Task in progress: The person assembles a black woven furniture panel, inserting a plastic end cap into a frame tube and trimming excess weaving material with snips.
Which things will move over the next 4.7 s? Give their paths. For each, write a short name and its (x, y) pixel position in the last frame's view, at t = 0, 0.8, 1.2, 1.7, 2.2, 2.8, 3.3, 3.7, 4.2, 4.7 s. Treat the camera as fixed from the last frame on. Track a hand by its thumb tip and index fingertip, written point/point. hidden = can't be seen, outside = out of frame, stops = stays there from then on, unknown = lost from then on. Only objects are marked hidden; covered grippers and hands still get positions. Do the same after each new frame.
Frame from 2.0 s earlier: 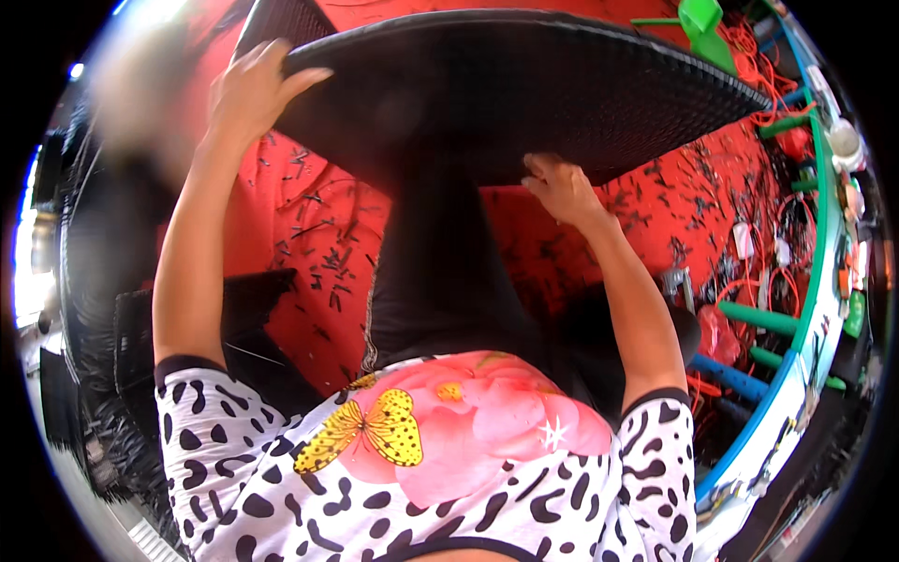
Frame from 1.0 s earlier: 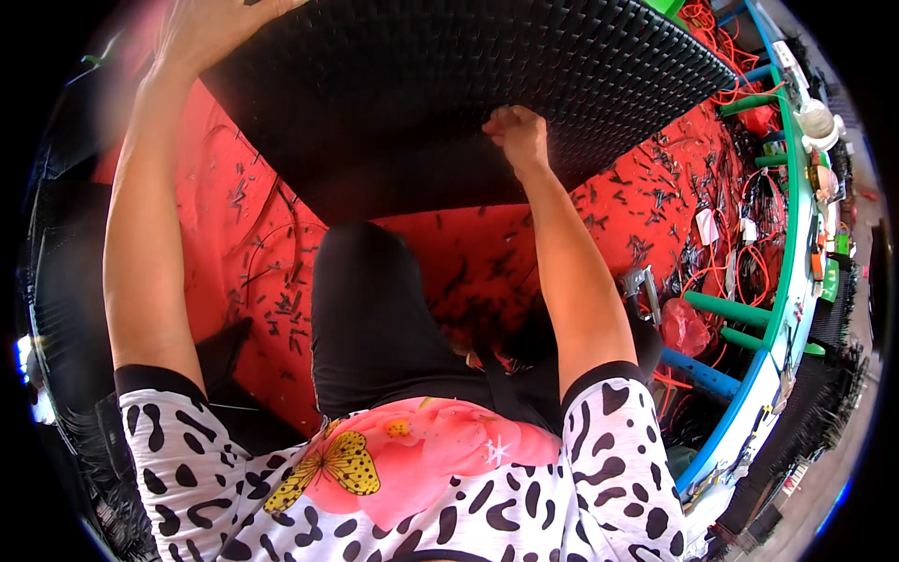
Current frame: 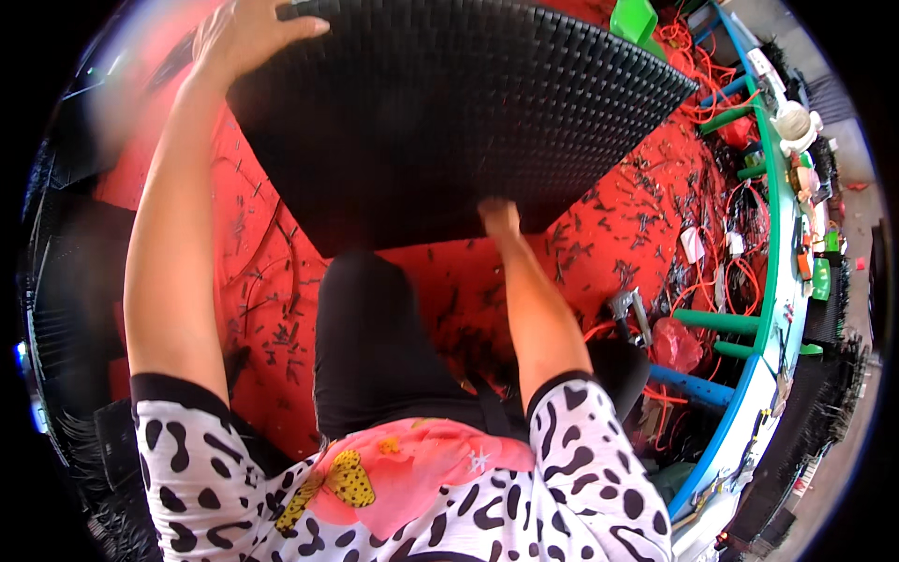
black woven L-shaped furniture panel: (449, 119) (441, 127) (448, 139) (440, 204) (513, 204) (466, 246) (547, 351) (594, 353) (587, 346) (562, 367)
left hand: (317, 29)/(274, 22) (304, 43)/(265, 27) (290, 62)/(253, 42) (260, 141)/(224, 120) (532, 264)/(542, 201) (319, 205)/(303, 174) (437, 232)/(437, 184) (480, 313)/(478, 275) (495, 360)/(503, 310) (505, 369)/(523, 330)
right hand: (479, 183)/(476, 181) (530, 99)/(552, 77) (504, 61)/(539, 23) (487, 126)/(530, 70) (702, 183)/(708, 160) (521, 263)/(543, 197) (645, 385)/(655, 336) (652, 404)/(666, 386) (609, 395)/(625, 345) (541, 351)/(551, 304)

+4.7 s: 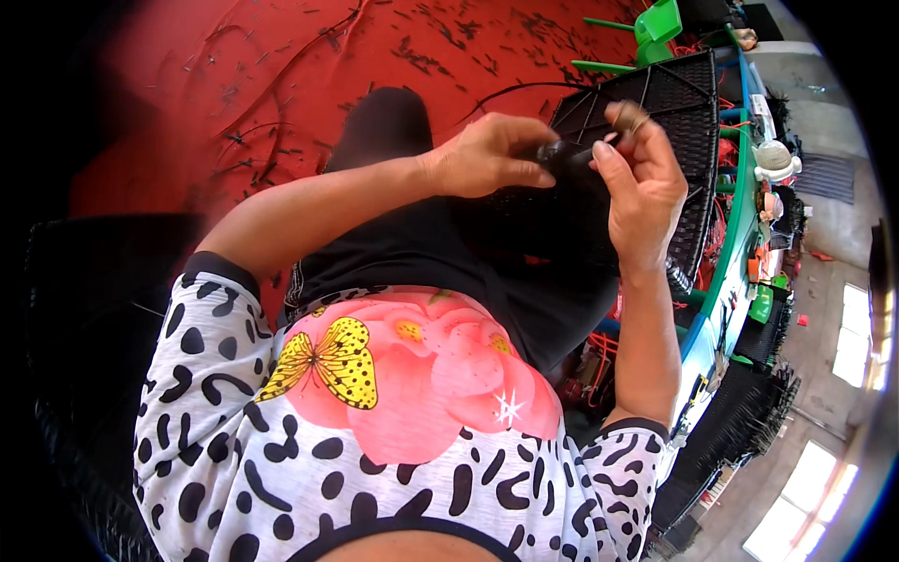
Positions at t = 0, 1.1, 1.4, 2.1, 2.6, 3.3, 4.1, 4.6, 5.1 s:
black woven L-shaped furniture panel: (597, 183) (647, 178) (646, 173) (618, 152) (601, 143) (600, 140) (612, 138) stops
long black weaving strip: (590, 152) (639, 209) (632, 207) (597, 174) (570, 166) (571, 162) (576, 174) (578, 178) (577, 182)
left hand: (546, 177)/(567, 147) (621, 228)/(631, 182) (610, 220)/(620, 177) (562, 189)/(562, 183) (521, 175)/(525, 185) (530, 163)/(525, 179) (549, 160)/(535, 165) (549, 165)/(543, 167) (552, 172)/(541, 171)
right hand: (600, 140)/(611, 109) (634, 201)/(649, 205) (623, 214)/(643, 210) (599, 190)/(611, 169) (578, 179)/(591, 158) (577, 177)/(597, 161) (582, 188)/(601, 180) (582, 192)/(601, 184) (579, 196)/(597, 186)

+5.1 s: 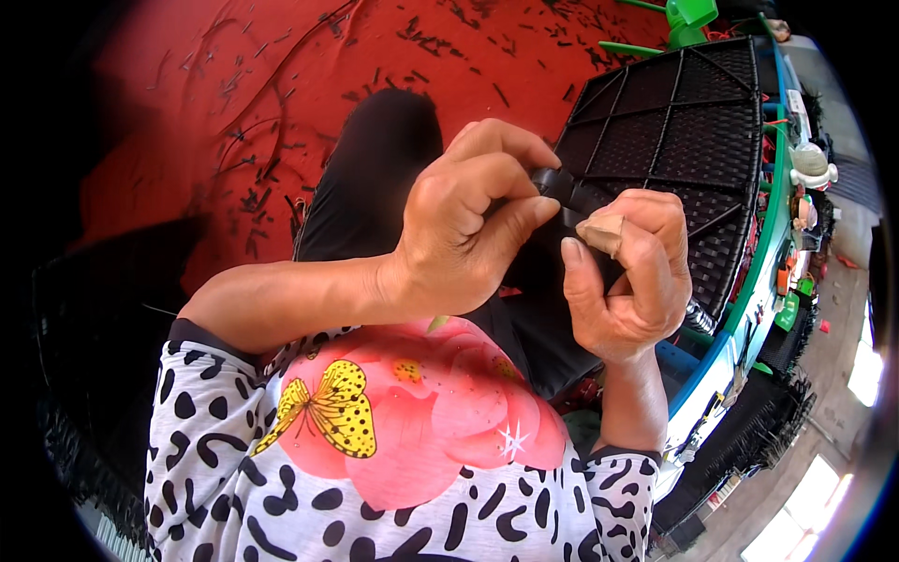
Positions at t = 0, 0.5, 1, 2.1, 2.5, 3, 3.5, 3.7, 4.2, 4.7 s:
black woven L-shaped furniture panel: (625, 162) (611, 214) (591, 202) (599, 214) (605, 201) (603, 198) (591, 205) (593, 208) (582, 190) (608, 197)
long black weaving strip: (570, 218) (550, 184) (557, 169) (571, 169) (577, 157) (595, 160) (592, 170) (590, 173) (588, 176) (589, 151)
left hand: (542, 204)/(530, 203) (526, 210)/(524, 158) (561, 219)/(563, 154) (570, 225)/(573, 165) (564, 200)/(577, 153) (556, 170)/(576, 154) (565, 193)/(574, 163) (565, 204)/(571, 165) (581, 224)/(580, 169) (546, 198)/(559, 148)
right hand: (573, 232)/(592, 228) (571, 172)/(571, 161) (567, 136)/(576, 138) (585, 145)/(590, 148) (596, 131)/(597, 137) (607, 145)/(614, 147) (604, 153)/(610, 155) (598, 158)/(606, 157) (593, 142)/(605, 156) (595, 108)/(601, 127)

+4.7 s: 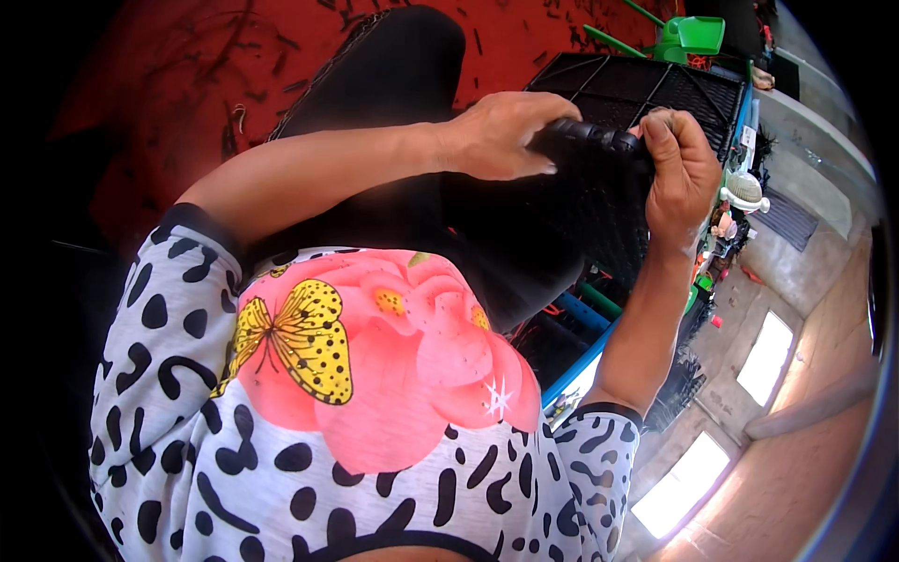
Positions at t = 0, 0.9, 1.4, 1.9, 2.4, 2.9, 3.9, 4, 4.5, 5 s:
long black weaving strip: (627, 139) (639, 115) (642, 117) (644, 121) (643, 123) (644, 128) (641, 172) (624, 179) (575, 167) (569, 173)
left hand: (550, 157)/(580, 119) (613, 136)/(629, 100) (598, 134)/(615, 99) (598, 132)/(619, 101) (600, 130)/(617, 105) (620, 153)/(636, 116) (644, 130)/(640, 133) (640, 122)/(633, 132) (611, 104)/(612, 112) (603, 109)/(614, 106)
right hand: (650, 111)/(642, 125) (659, 91)/(652, 103) (660, 96)/(651, 105) (663, 98)/(654, 105) (663, 100)/(653, 106) (660, 105)/(651, 113) (644, 179)/(667, 163) (626, 197)/(646, 193) (533, 226)/(550, 226) (532, 236)/(556, 235)

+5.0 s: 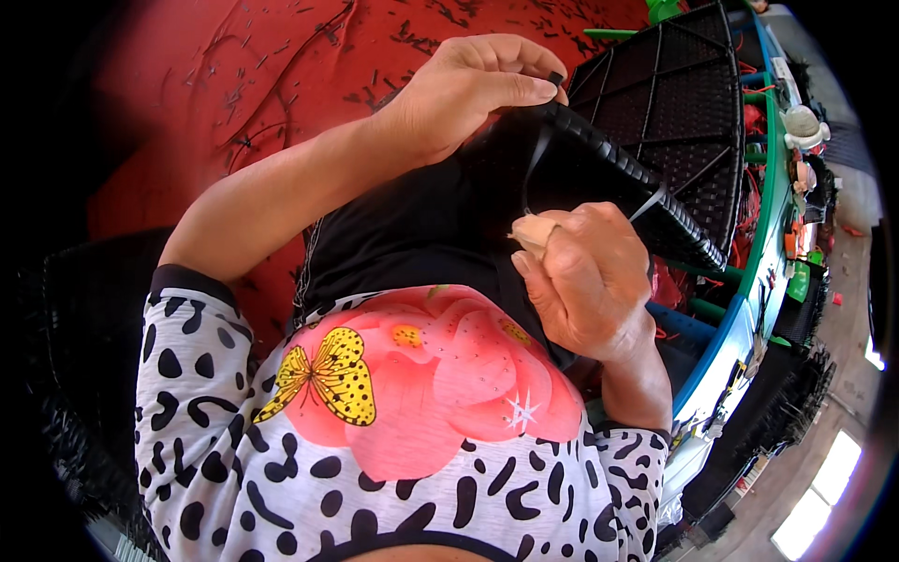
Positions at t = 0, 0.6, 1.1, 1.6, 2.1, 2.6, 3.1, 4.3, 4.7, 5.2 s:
black woven L-shaped furniture panel: (618, 155) (601, 161) (595, 165) (601, 171) (613, 188) (606, 189) (608, 174) (596, 135) (600, 155) (604, 160)
long black weaving strip: (535, 166) (509, 174) (586, 137) (593, 137) (593, 141) (573, 144) (572, 123) (568, 160) (525, 172) (515, 171)
left hand: (543, 82)/(563, 74) (527, 111)/(542, 98) (520, 113)/(537, 55) (529, 132)/(538, 80) (545, 142)/(556, 77) (526, 121)/(526, 42) (525, 116)/(512, 17) (510, 125)/(556, 68) (489, 118)/(531, 94) (499, 108)/(529, 94)
right hand: (521, 252)/(532, 239) (488, 273)/(491, 242) (623, 117)/(619, 98) (560, 102)/(559, 91) (554, 81)/(546, 84) (536, 83)/(540, 86) (534, 73)/(530, 82) (585, 187)/(594, 149) (539, 248)/(546, 233) (524, 260)/(526, 239)

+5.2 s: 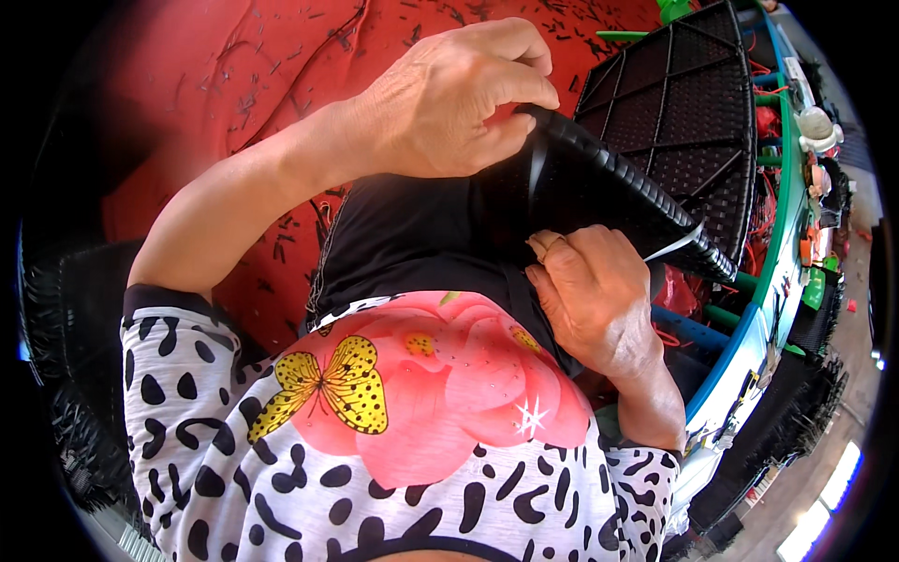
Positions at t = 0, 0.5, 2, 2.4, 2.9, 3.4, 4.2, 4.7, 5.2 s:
black woven L-shaped furniture panel: (625, 162) (622, 173) (626, 190) (636, 202) (632, 198) (629, 161) stops
long black weaving strip: (535, 171) (545, 206) (608, 388) (494, 265) (482, 291) (517, 279) (533, 153) (532, 232) (624, 12)
yellow-handled snips: hidden hidden (694, 439) (694, 439) (692, 434) (743, 438) (631, 316) (486, 338) (438, 271)
left hand: (520, 107)/(550, 93) (503, 114)/(519, 106) (543, 199)/(571, 203) (557, 232)/(577, 218) (533, 234)/(561, 227) (532, 275)/(592, 264) (554, 299)/(598, 263) (540, 173)/(566, 165) (593, 50)/(570, 61)
right hand: (544, 262)/(546, 242) (570, 307)/(573, 270) (623, 406)/(640, 384) (685, 448)/(694, 446) (683, 434)/(689, 433) (753, 447)/(751, 443) (585, 400)/(566, 247) (506, 397)/(454, 295) (467, 350)/(394, 253)

